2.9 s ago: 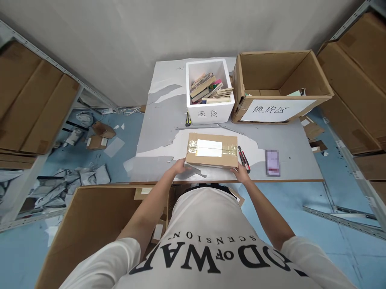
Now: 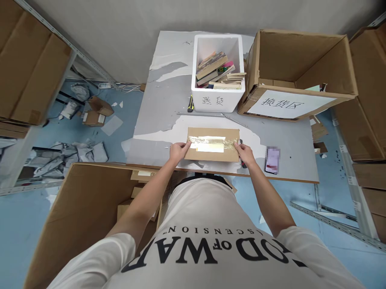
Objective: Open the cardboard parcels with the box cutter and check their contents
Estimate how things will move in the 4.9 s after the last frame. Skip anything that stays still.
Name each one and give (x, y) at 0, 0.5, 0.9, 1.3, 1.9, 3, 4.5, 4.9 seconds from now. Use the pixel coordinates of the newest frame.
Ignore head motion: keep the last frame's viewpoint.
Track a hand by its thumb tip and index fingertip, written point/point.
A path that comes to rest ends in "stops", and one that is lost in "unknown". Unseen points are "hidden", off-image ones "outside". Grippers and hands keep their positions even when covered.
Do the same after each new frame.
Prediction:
red and black box cutter: (242, 151) (242, 151) (242, 151) (242, 151) (242, 151) (242, 151) (199, 138) (206, 140)
left hand: (190, 143)/(188, 149) (190, 160)/(190, 155) (189, 153)/(189, 155) (189, 143)/(187, 152) (189, 162)/(188, 157) (192, 141)/(189, 149) (202, 158)/(203, 148) (202, 158)/(202, 149)

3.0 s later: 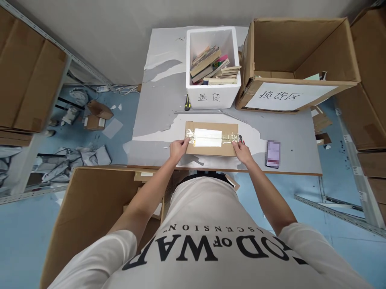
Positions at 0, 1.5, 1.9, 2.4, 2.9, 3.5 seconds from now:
red and black box cutter: (242, 143) (196, 137) (203, 138) (249, 140) (253, 146) (250, 149)
left hand: (189, 139)/(187, 148) (201, 156)/(201, 146) (201, 156)/(200, 147) (200, 155)/(200, 146) (207, 160)/(200, 137) (208, 158)/(202, 132)
right hand: (233, 141)/(233, 150) (208, 139)/(194, 135) (213, 139)/(199, 137) (262, 143)/(244, 139) (254, 154)/(256, 144) (249, 157)/(247, 146)

